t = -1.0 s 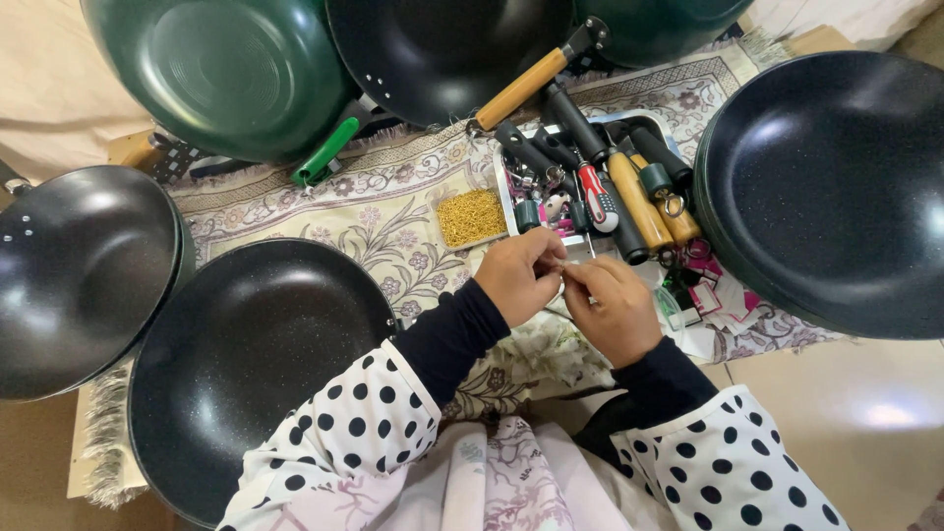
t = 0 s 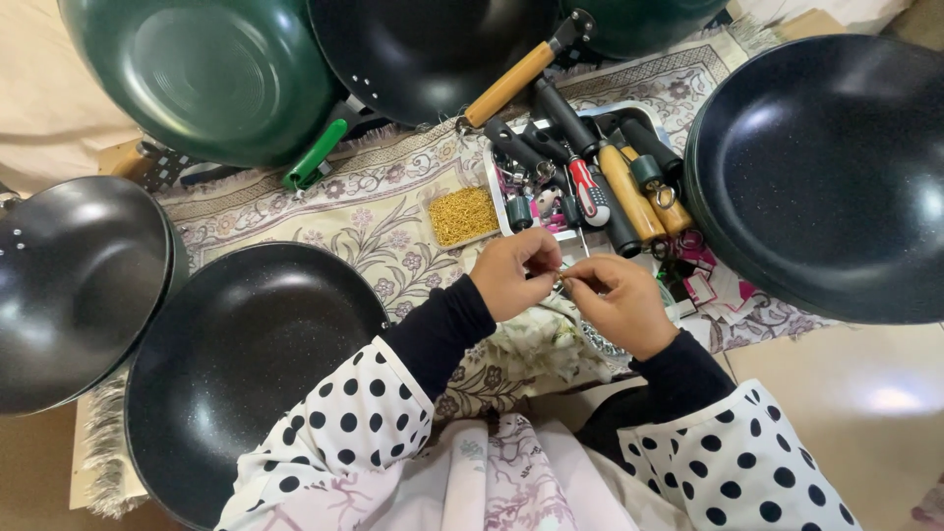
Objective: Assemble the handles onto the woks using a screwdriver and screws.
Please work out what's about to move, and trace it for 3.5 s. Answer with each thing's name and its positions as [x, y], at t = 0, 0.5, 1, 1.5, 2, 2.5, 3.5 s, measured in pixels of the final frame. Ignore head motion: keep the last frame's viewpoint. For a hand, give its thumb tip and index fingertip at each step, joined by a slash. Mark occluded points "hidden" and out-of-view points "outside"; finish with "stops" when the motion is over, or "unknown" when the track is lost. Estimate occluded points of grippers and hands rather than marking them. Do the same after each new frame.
dark green handle end cap with metal ring: [543, 274] [541, 278] [542, 290] [538, 277] [523, 288] [527, 291] [550, 288]
green and black label tag: hidden [572, 281] [574, 307] [576, 331] [559, 321] [557, 307] [582, 316]
left hand: [554, 276]/[561, 263] [563, 284]/[572, 266] [562, 285]/[574, 267] [560, 281]/[570, 264] [537, 294]/[544, 280] [536, 300]/[540, 285] [549, 280]/[564, 273]
right hand: [570, 277]/[567, 271] [573, 288]/[575, 289] [560, 290]/[559, 264] [568, 329]/[575, 263] [580, 355]/[575, 294] [567, 315]/[570, 276] [602, 305]/[594, 308]

